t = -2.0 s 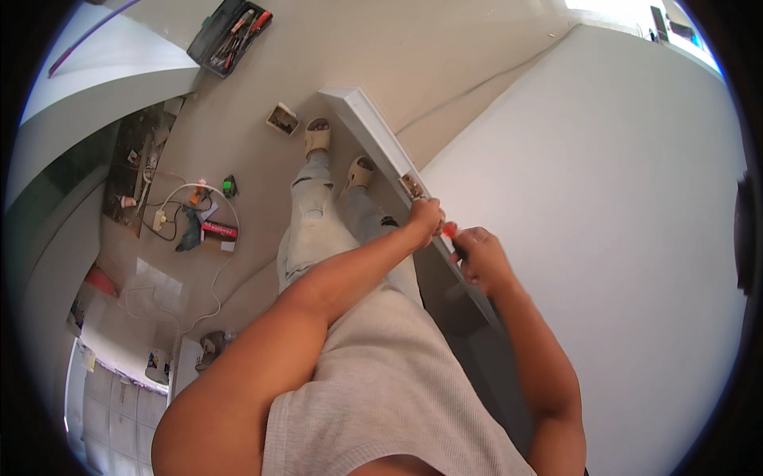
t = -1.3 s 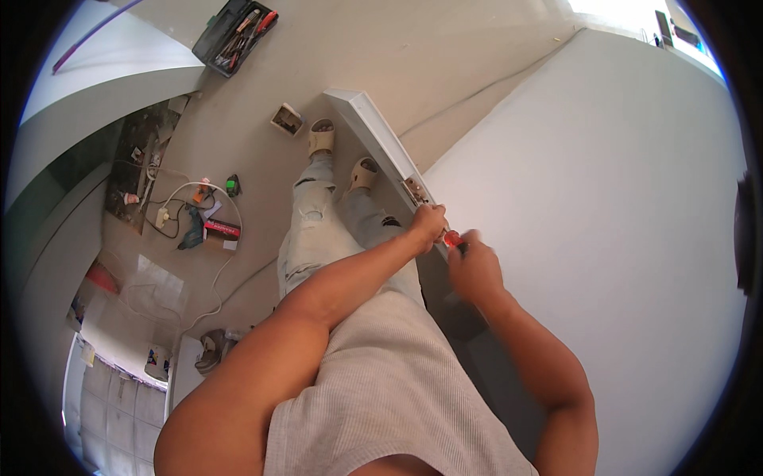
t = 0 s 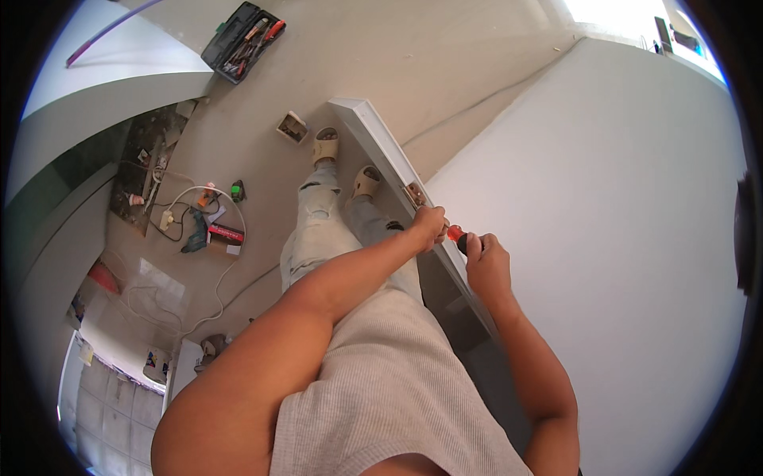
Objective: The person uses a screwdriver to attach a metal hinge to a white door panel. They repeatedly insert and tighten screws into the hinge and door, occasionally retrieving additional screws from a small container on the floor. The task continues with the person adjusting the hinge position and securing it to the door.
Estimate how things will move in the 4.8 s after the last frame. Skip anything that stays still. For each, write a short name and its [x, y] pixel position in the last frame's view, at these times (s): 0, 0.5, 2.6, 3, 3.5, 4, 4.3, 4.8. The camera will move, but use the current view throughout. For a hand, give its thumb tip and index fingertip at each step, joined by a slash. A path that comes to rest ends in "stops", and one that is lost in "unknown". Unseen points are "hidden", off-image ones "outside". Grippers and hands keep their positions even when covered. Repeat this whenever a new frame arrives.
red and black screwdriver: [455, 233] [458, 232] [464, 224] [448, 212] [455, 195] [460, 193] [457, 200] [455, 197]
white door panel: [423, 233] [423, 231] [397, 179] [391, 165] [391, 158] [391, 162] [396, 157] [395, 140]
left hand: [444, 214]/[440, 218] [448, 210]/[443, 217] [428, 181]/[415, 180] [429, 167]/[415, 162] [428, 154]/[409, 144] [431, 173]/[427, 160] [440, 168]/[436, 163] [442, 153]/[438, 148]
right hand: [465, 245]/[472, 243] [464, 240]/[471, 241] [469, 225]/[473, 236] [463, 224]/[457, 216] [470, 205]/[463, 197] [465, 197]/[467, 194] [466, 204]/[465, 197] [468, 204]/[460, 192]

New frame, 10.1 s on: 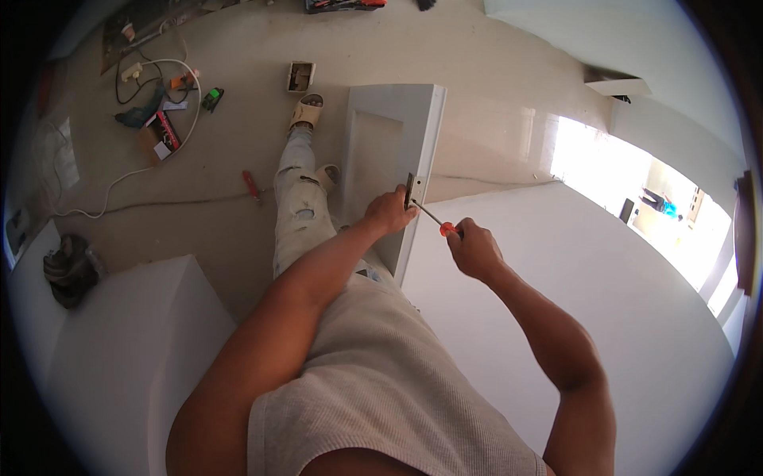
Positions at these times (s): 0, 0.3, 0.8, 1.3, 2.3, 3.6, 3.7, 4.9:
red and black screwdriver: [446, 228] [446, 229] [446, 229] [444, 229] [445, 245] [445, 244] [446, 242] [441, 235]
left hand: [416, 211]/[401, 199] [416, 211]/[401, 198] [416, 211]/[400, 198] [414, 210]/[398, 197] [411, 215]/[391, 197] [405, 226]/[388, 199] [405, 225]/[388, 198] [412, 217]/[393, 197]
right hand: [450, 237]/[459, 235] [453, 245]/[459, 230] [449, 233]/[458, 240] [451, 242]/[459, 234] [448, 258]/[456, 248] [453, 262]/[452, 246] [453, 260]/[452, 245] [445, 246]/[455, 241]

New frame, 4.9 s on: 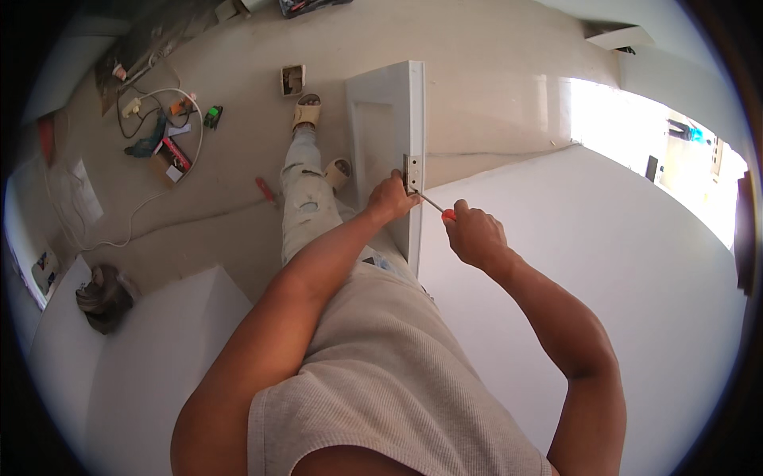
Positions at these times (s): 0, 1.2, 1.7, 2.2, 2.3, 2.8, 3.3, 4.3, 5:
red and black screwdriver: [447, 215] [427, 239] [413, 239] [406, 250] [405, 251] [404, 238] [422, 222] [429, 215] [432, 218]
white door panel: [389, 165] [417, 200] stops
left hand: [420, 200]/[399, 182] [382, 171]/[386, 171] [397, 167]/[396, 172] [385, 182]/[383, 186] [384, 183]/[382, 187] [384, 181]/[384, 188] [393, 181]/[397, 189] [391, 183]/[396, 192] [397, 186]/[403, 194]
right hand: [452, 226]/[463, 220] [431, 248]/[423, 248] [414, 251]/[409, 247] [402, 264]/[406, 255] [402, 263]/[407, 255] [393, 259]/[408, 246] [411, 243]/[427, 229] [425, 236]/[435, 223] [433, 232]/[436, 226]

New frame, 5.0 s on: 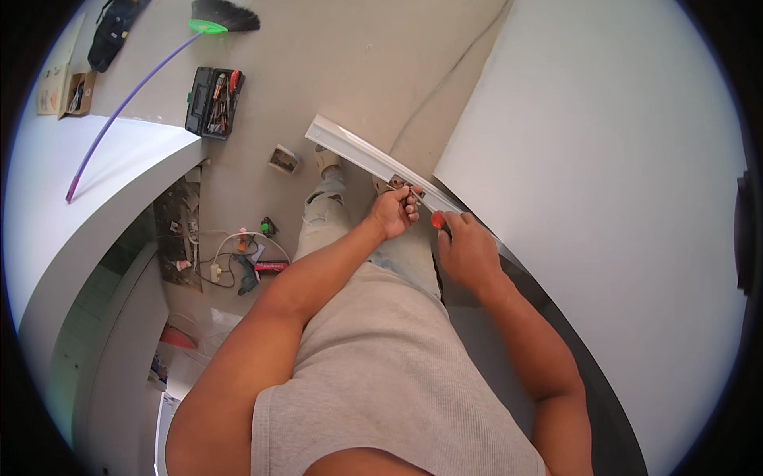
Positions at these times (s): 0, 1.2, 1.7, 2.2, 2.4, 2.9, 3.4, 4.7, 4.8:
red and black screwdriver: [438, 220] [438, 206] [439, 206] [437, 196] [434, 201] [431, 199] [429, 197] [429, 194] [426, 191]
white door panel: [417, 205] [396, 179] [393, 177] [392, 173] [388, 172] [387, 172] [387, 165] [384, 164] [380, 166]
left hand: [409, 188]/[419, 189] [415, 179]/[417, 181] [414, 177]/[417, 179] [415, 173]/[419, 176] [412, 170]/[418, 172] [412, 168]/[416, 170] [412, 164]/[417, 166] [402, 168]/[401, 171] [402, 173]/[394, 169]
right hand: [445, 234]/[448, 220] [440, 206]/[444, 212] [439, 215]/[445, 215] [441, 197]/[444, 201] [440, 208]/[444, 209] [436, 204]/[442, 204] [430, 197]/[433, 202] [426, 197]/[434, 191] [424, 196]/[433, 190]

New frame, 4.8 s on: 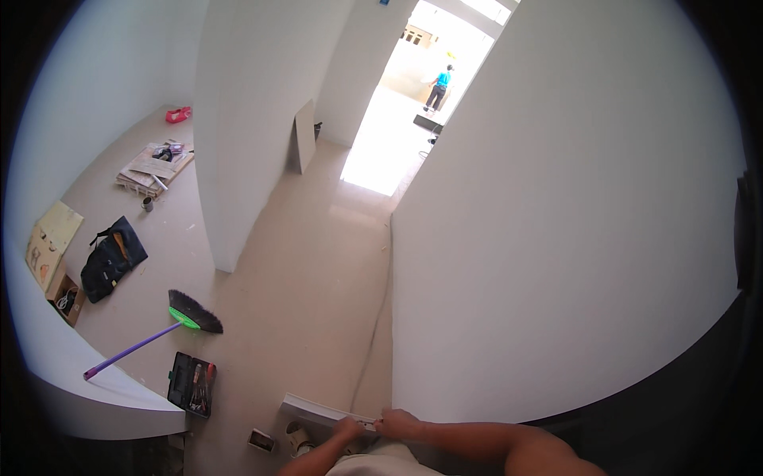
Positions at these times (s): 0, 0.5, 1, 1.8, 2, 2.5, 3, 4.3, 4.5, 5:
white door panel: [341, 422] [340, 423] [339, 420] [339, 422] [340, 422] [339, 422] [343, 424] [370, 433] stops
left hand: [361, 427]/[355, 427] [366, 426]/[363, 423] [366, 422]/[364, 420] [366, 424]/[365, 422] [367, 425]/[367, 424] [369, 428]/[367, 425] [368, 426]/[368, 425] [335, 414]/[327, 410] [336, 412]/[328, 408] [339, 410]/[331, 406]
right hand: [377, 425]/[383, 421] [380, 427]/[385, 431] [379, 426]/[382, 430] [383, 428]/[389, 425] [384, 431]/[392, 429] [388, 424]/[394, 426] [381, 432]/[389, 424] [386, 423]/[392, 422] [395, 431]/[398, 419] [403, 428]/[396, 419]

